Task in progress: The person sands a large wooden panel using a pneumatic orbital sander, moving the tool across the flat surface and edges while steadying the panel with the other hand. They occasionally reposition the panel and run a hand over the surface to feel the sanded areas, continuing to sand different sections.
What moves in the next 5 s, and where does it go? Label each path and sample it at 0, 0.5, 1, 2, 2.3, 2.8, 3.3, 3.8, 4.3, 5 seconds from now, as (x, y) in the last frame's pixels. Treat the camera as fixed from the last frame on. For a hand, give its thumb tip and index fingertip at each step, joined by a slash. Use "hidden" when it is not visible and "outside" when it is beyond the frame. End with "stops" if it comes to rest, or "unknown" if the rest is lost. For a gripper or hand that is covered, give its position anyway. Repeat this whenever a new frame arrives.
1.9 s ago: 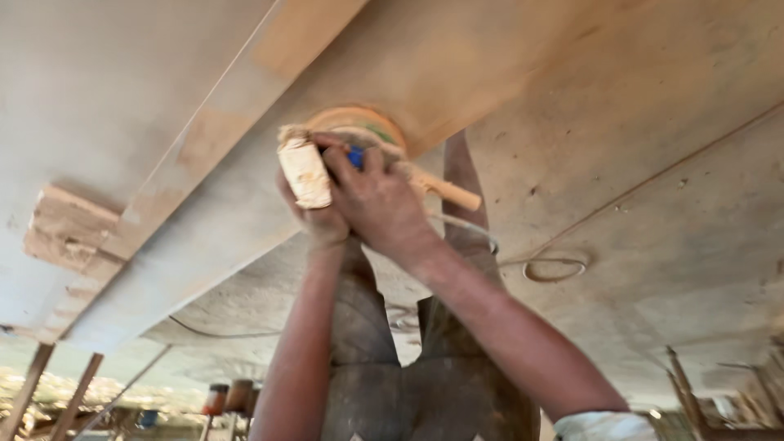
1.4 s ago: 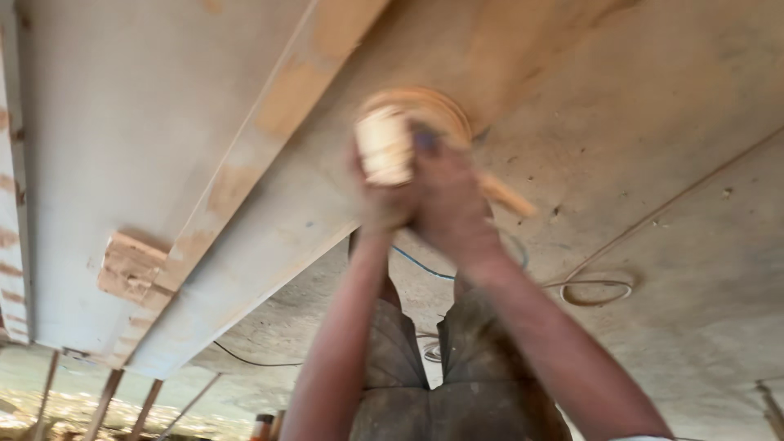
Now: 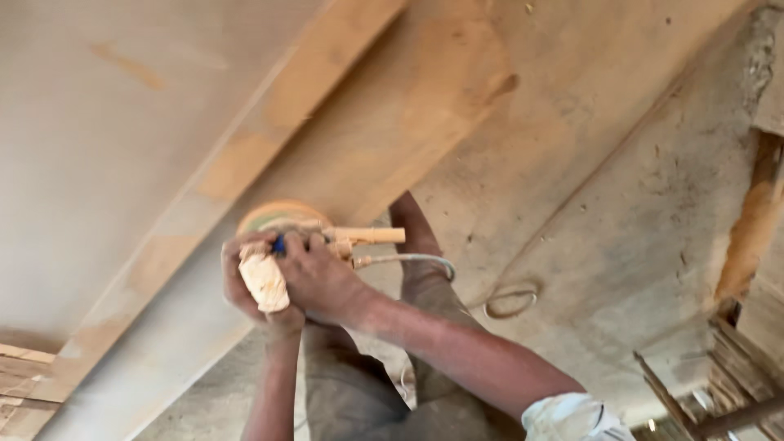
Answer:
pneumatic orbital sander: (292, 235) (455, 114) (493, 84) (392, 116) (407, 100) (442, 55) (351, 149) (214, 289) (223, 276) (332, 213)
left hand: (271, 282)/(266, 242) (498, 139)/(476, 111) (535, 100)/(509, 77) (427, 129)/(383, 108) (455, 99)/(403, 92) (496, 44)/(463, 44) (356, 164)/(344, 137) (174, 350)/(185, 312) (175, 330)/(181, 299) (320, 235)/(308, 218)
right hand: (282, 273)/(268, 248) (413, 176)/(432, 132) (440, 138)/(465, 97) (349, 182)/(336, 141) (357, 167)/(350, 129) (381, 132)/(403, 84) (348, 214)/(336, 160) (216, 329)/(197, 314) (218, 315)/(197, 300) (325, 254)/(303, 230)

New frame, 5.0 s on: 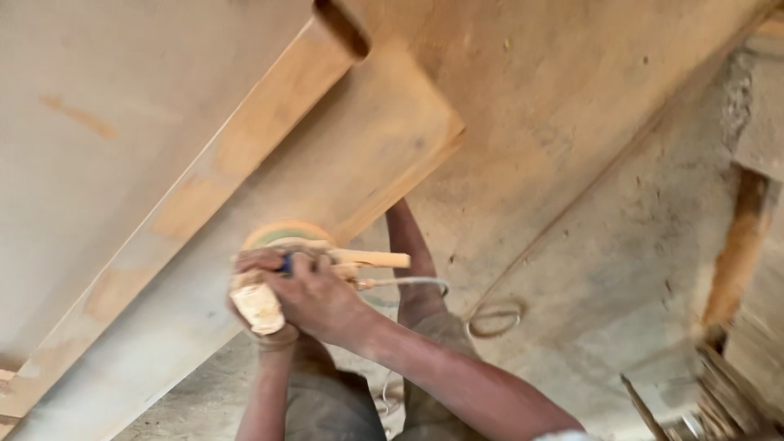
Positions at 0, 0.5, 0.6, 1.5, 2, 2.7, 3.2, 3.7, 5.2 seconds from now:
pneumatic orbital sander: (294, 254) (442, 125) (436, 132) (471, 96) (473, 72) (519, 97) (338, 194) (288, 259) (159, 336)
left hand: (274, 283)/(268, 260) (433, 111)/(411, 80) (381, 59)/(338, 18) (356, 48)/outside (350, 24)/outside unknown
right hand: (288, 290)/(266, 267) (401, 187)/(405, 128) (430, 157)/(449, 106) (459, 72)/(464, 66) (458, 44)/(463, 37) (504, 69)/(504, 62) (357, 213)/(360, 171) (290, 298)/(281, 263) (167, 366)/(106, 348)

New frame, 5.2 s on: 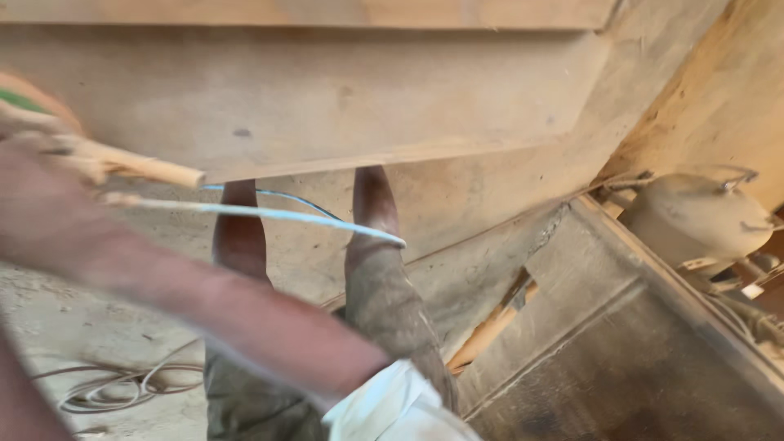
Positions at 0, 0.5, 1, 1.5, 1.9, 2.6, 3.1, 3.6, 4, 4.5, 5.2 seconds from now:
pneumatic orbital sander: (37, 132) (415, 102) (552, 92) (291, 132) outside (151, 85) outside outside outside outside outside
right hand: (6, 188)/outside (442, 133)/(428, 98) (609, 97)/(624, 79) (330, 145)/(332, 112) outside (188, 80)/(222, 51) outside outside outside outside outside

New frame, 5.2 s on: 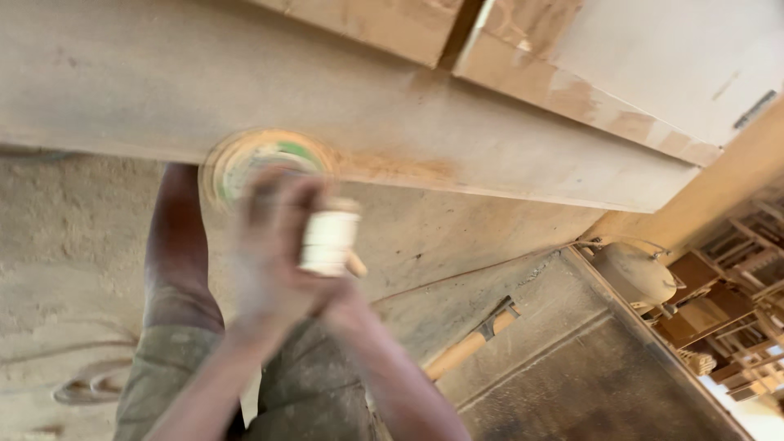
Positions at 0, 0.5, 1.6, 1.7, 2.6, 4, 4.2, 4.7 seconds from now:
pneumatic orbital sander: (270, 175) (360, 157) outside hidden hidden outside outside outside
left hand: (343, 240)/(317, 181) (416, 226)/(414, 171) unknown
right hand: (297, 219)/(288, 189) (378, 214)/(381, 190) outside unknown

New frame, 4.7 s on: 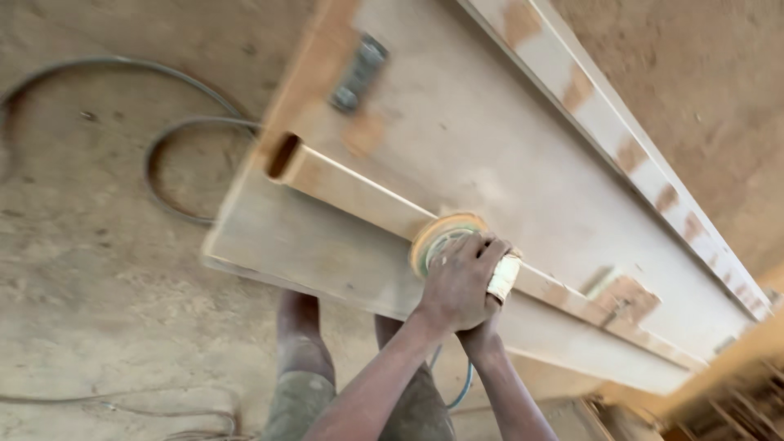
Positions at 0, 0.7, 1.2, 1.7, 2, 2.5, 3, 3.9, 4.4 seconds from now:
pneumatic orbital sander: (453, 249) (302, 153) (359, 184) (445, 230) (430, 217) (409, 215) (369, 188) (456, 242) (505, 278)
left hand: (491, 286)/(505, 245) (316, 167)/(321, 127) (350, 191)/(362, 169) (461, 239)/(468, 218) (442, 233)/(448, 212) (426, 234)/(415, 202) (361, 232)/(336, 166) (492, 275)/(489, 251) (545, 307)/(539, 285)
right hand: (483, 275)/(467, 257) (296, 205)/(310, 143) (321, 217)/(351, 165) (408, 250)/(444, 211) (388, 238)/(424, 200) (379, 255)/(406, 215) (342, 218)/(369, 182) (408, 274)/(428, 248) (455, 294)/(475, 269)

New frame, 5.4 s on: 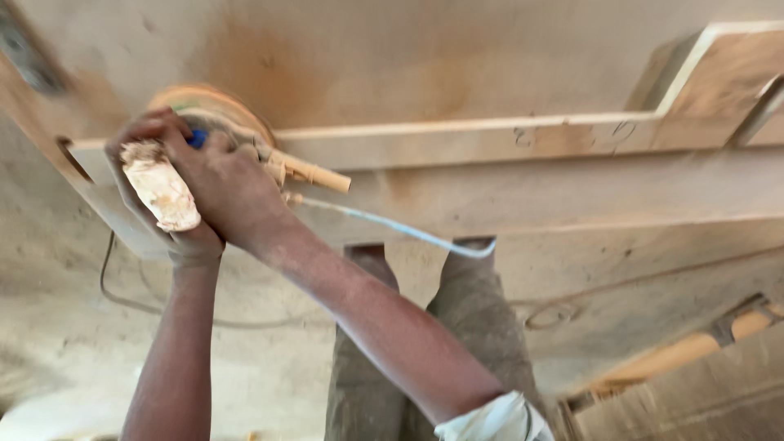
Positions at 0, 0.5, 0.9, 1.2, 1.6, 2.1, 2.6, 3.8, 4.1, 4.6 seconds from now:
pneumatic orbital sander: (218, 132) (435, 139) (662, 127) (714, 144) (647, 104) (586, 113) (460, 132) (640, 136) (406, 153) (569, 154)
left hand: (180, 168)/(169, 131) (472, 165)/(450, 140) (736, 180)/(751, 137) outside (722, 163)/(748, 109) (664, 148)/(677, 106) (483, 150)/(472, 124) (680, 178)/(685, 130) (384, 205)/(373, 166) (601, 185)/(591, 151)
right hand: (189, 166)/(179, 117) (415, 204)/(418, 148) (606, 172)/(629, 144) (722, 183)/(717, 158) (715, 136)/(655, 111) (613, 130)/(606, 112) (440, 186)/(454, 143) (603, 184)/(659, 135) (377, 185)/(346, 174) (555, 205)/(581, 148)

